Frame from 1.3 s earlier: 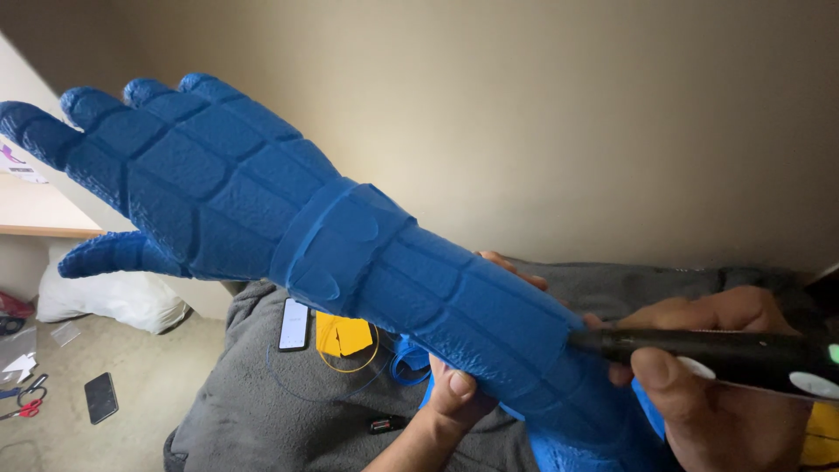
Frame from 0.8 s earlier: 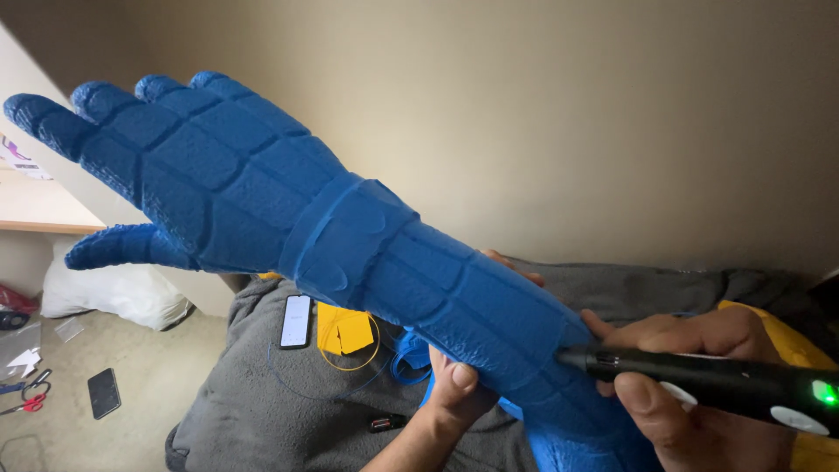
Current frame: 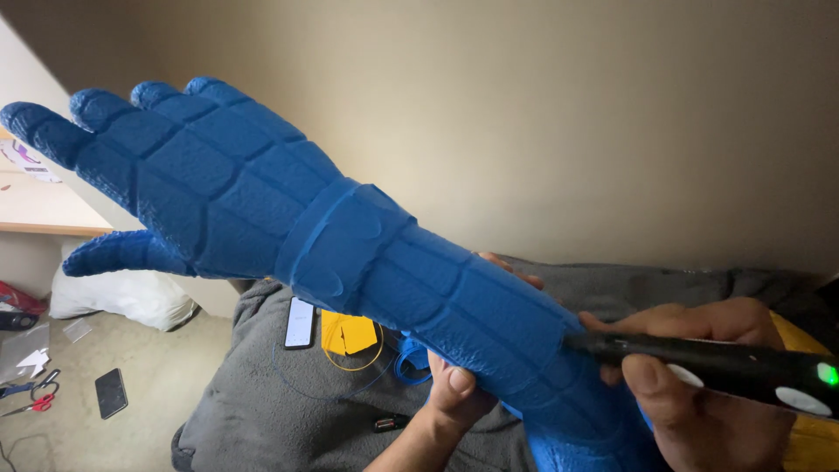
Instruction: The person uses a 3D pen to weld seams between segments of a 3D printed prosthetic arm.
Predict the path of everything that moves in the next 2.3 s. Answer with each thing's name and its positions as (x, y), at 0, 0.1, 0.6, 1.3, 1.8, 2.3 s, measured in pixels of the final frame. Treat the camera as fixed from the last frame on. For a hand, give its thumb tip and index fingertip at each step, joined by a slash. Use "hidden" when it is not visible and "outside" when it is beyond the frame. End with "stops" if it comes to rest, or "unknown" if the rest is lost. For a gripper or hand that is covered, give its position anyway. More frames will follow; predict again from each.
black 3D pen: (714, 367) (714, 364) (705, 374) (690, 400) (696, 391) (702, 388)
left hand: (467, 375)/(493, 259) (467, 372)/(493, 258) (465, 369)/(487, 255) (463, 360)/(477, 255) stops
right hand: (625, 352)/(659, 324) (626, 357)/(661, 329) (647, 376)/(629, 351) (603, 385)/(630, 346) (634, 381)/(635, 369) (597, 384)/(610, 377)

